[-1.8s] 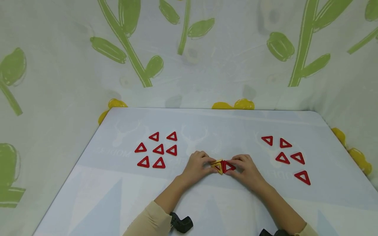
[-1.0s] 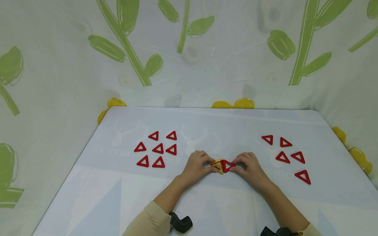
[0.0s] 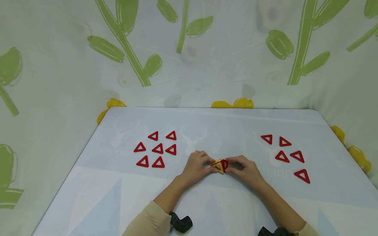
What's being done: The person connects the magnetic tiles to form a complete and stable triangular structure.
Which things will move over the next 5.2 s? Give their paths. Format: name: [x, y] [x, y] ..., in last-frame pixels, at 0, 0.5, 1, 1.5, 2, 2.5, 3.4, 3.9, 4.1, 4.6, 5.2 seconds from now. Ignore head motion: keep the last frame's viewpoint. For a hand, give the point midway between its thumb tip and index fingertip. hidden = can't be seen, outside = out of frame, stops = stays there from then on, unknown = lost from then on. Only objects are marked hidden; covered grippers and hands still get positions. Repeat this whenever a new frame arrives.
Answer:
yellow and red magnetic tile pyramid: [220, 166] [220, 166] [219, 165] [218, 160] [217, 154] [218, 147] [219, 132] [216, 127] stops
left hand: [215, 168] [216, 169] [215, 169] [213, 164] [212, 157] [214, 150] [213, 134] [210, 129] [210, 129] [210, 127] [207, 129]
right hand: [226, 167] [226, 167] [224, 169] [223, 164] [221, 157] [222, 150] [221, 133] [219, 128] [219, 127] [220, 127] [227, 132]

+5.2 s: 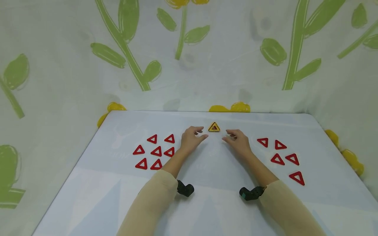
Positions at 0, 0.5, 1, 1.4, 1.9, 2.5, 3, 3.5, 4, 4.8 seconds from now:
red triangular magnetic tile: [169, 153] [169, 153] [169, 153] [169, 153] [169, 153] [169, 152] [174, 154] [178, 155] [181, 155] [186, 155]
red triangular magnetic tile: [277, 159] [277, 159] [277, 159] [277, 159] [277, 159] [276, 159] [267, 160] [259, 160] [252, 160] [244, 159]
left hand: [205, 132] [199, 140] [183, 143] [170, 146] [167, 150] [169, 153] [173, 154] [177, 156] [180, 156] [185, 156]
right hand: [224, 135] [233, 140] [243, 145] [259, 147] [277, 154] [276, 160] [267, 161] [258, 161] [252, 160] [243, 160]

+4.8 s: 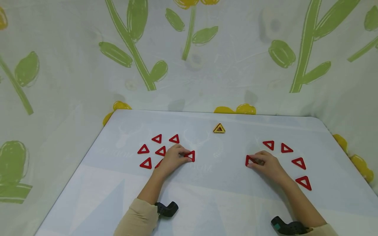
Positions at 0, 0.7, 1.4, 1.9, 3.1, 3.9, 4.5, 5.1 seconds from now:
red triangular magnetic tile: [191, 156] [195, 156] [201, 157] [205, 158] [215, 162] stops
red triangular magnetic tile: [250, 161] [242, 161] [234, 163] [230, 162] [224, 163] stops
left hand: [190, 157] [194, 157] [201, 159] [205, 160] [214, 163] [204, 167] [183, 166] [163, 164]
right hand: [249, 162] [240, 163] [232, 164] [228, 164] [221, 164] stops

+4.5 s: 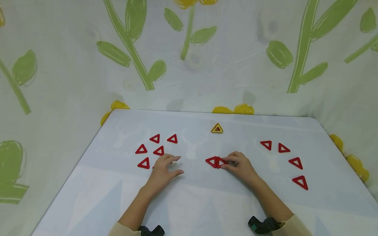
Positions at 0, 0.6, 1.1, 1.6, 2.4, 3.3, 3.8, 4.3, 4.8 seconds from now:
red triangular magnetic tile: [159, 165] [159, 165] [160, 166] [165, 168] [178, 169] [193, 169] [198, 168] [203, 167] [207, 164]
left hand: [181, 165] [161, 164] [160, 167] [164, 169] [177, 170] [192, 170] [198, 169] [202, 168] [204, 167]

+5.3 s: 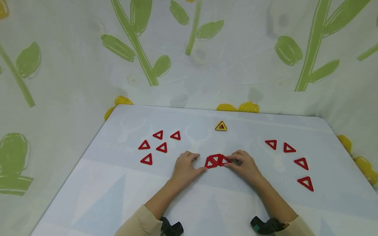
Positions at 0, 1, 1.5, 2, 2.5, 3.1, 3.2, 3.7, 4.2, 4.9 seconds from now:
red triangular magnetic tile: [162, 148] [162, 148] [162, 148] [164, 148] [167, 148] [172, 148] [173, 148] [174, 148] [176, 148] [182, 148]
left hand: [202, 163] [167, 148] [161, 149] [164, 149] [167, 149] [172, 149] [172, 148] [171, 149] [172, 150] [178, 150]

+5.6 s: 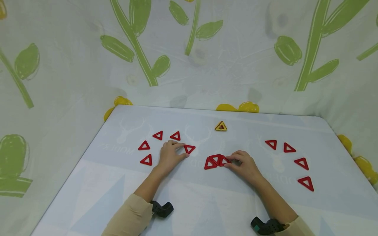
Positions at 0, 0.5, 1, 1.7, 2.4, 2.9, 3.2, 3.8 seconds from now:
red triangular magnetic tile: [210, 164] [210, 164] [210, 164] [210, 164] [210, 164] [211, 165] [213, 167] [220, 167]
red triangular magnetic tile: [190, 149] [195, 149] [202, 149] [210, 150] [213, 151] [213, 152] [212, 153] [211, 155]
left hand: [185, 150] [191, 150] [198, 149] [206, 150] [209, 150] [209, 151] [209, 152] [208, 155]

